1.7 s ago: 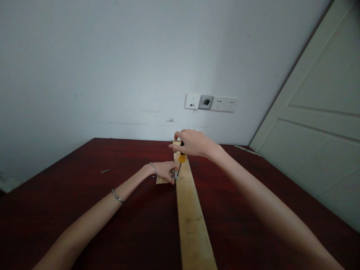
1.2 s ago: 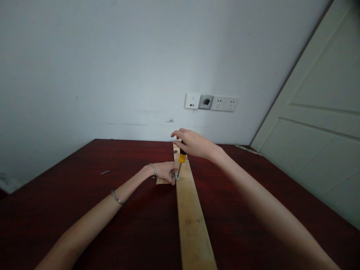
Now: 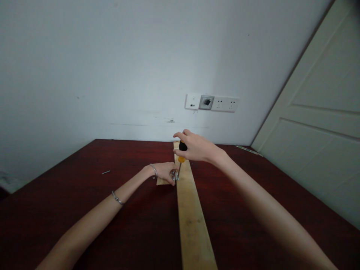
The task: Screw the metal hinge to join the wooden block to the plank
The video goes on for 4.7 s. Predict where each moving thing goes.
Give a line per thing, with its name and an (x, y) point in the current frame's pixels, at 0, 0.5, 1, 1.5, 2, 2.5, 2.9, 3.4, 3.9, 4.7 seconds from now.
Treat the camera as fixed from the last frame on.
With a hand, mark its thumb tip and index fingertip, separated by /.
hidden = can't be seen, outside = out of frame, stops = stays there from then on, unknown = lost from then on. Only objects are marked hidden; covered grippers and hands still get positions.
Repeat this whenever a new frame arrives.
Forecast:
yellow and black screwdriver: (182, 157) (182, 157) (182, 158) (182, 157) (181, 158) (181, 158) (182, 155) (197, 161) (192, 176) (190, 176)
left hand: (173, 186)/(179, 175) (174, 186)/(179, 176) (174, 186)/(179, 176) (174, 186)/(179, 176) (174, 186)/(179, 176) (174, 186)/(178, 176) (174, 186)/(178, 175) (174, 187)/(179, 171) (175, 183)/(178, 173) (178, 180)/(177, 179)
right hand: (177, 150)/(175, 138) (178, 148)/(175, 142) (177, 149)/(174, 140) (177, 147)/(175, 140) (178, 149)/(174, 141) (177, 150)/(174, 138) (180, 147)/(175, 136) (196, 148)/(191, 141) (189, 165)/(186, 159) (186, 168)/(183, 160)

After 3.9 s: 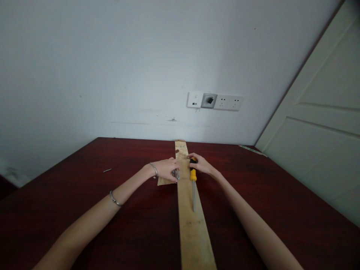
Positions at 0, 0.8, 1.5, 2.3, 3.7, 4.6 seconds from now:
left hand: (176, 183)/(179, 172) (179, 179)/(177, 178) (180, 178)/(177, 178) (179, 178)/(178, 176) (95, 179)/(95, 178) (115, 172)/(115, 169)

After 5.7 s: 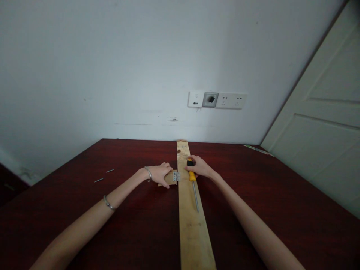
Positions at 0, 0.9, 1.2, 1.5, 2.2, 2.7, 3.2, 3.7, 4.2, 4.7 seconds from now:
yellow and black screwdriver: (192, 176) (191, 151) (184, 144) (181, 148) (177, 151) stops
right hand: (184, 168)/(187, 159) (191, 139)/(197, 123) (185, 136)/(192, 120) (180, 141)/(185, 124) (177, 144)/(180, 127) (176, 145)/(179, 127) (175, 146)/(178, 128) (174, 147)/(177, 130) (173, 146)/(173, 130) (177, 144)/(174, 130)

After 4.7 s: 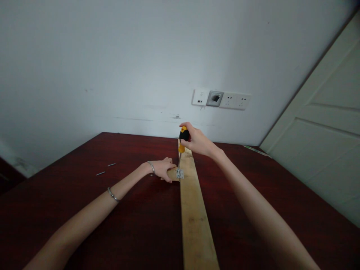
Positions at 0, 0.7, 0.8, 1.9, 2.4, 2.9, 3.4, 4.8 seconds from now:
right hand: (182, 141)/(179, 127) (175, 141)/(173, 135) (175, 141)/(173, 135) (177, 144)/(172, 134) (174, 142)/(170, 134) (176, 144)/(170, 135) (174, 144)/(172, 135) (178, 141)/(176, 130)

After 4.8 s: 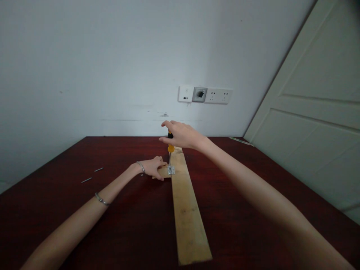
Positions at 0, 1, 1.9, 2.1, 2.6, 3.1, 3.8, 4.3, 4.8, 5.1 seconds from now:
yellow and black screwdriver: (171, 148) (170, 147) (181, 138) (188, 140) (193, 148) (192, 155) (191, 156) (191, 156) (189, 162) (184, 165)
left hand: (164, 182)/(167, 169) (164, 182)/(167, 169) (163, 183)/(166, 168) (163, 183)/(167, 167) (166, 168)/(167, 165) (168, 168)/(168, 167) stops
right hand: (164, 139)/(163, 127) (166, 140)/(162, 130) (182, 128)/(178, 118) (191, 128)/(189, 121) (198, 140)/(197, 138) (194, 146)/(192, 144) (192, 147)/(190, 144) (192, 147)/(189, 145) (188, 152)/(186, 149) (181, 155)/(182, 151)

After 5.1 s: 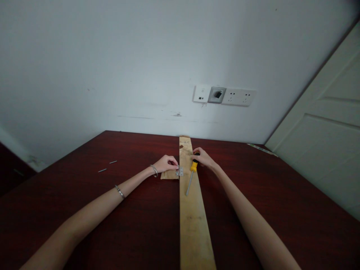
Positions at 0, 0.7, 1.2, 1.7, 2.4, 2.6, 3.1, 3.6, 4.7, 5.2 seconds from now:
right hand: (192, 157)/(193, 153) (185, 160)/(189, 150) (180, 171)/(186, 147) stops

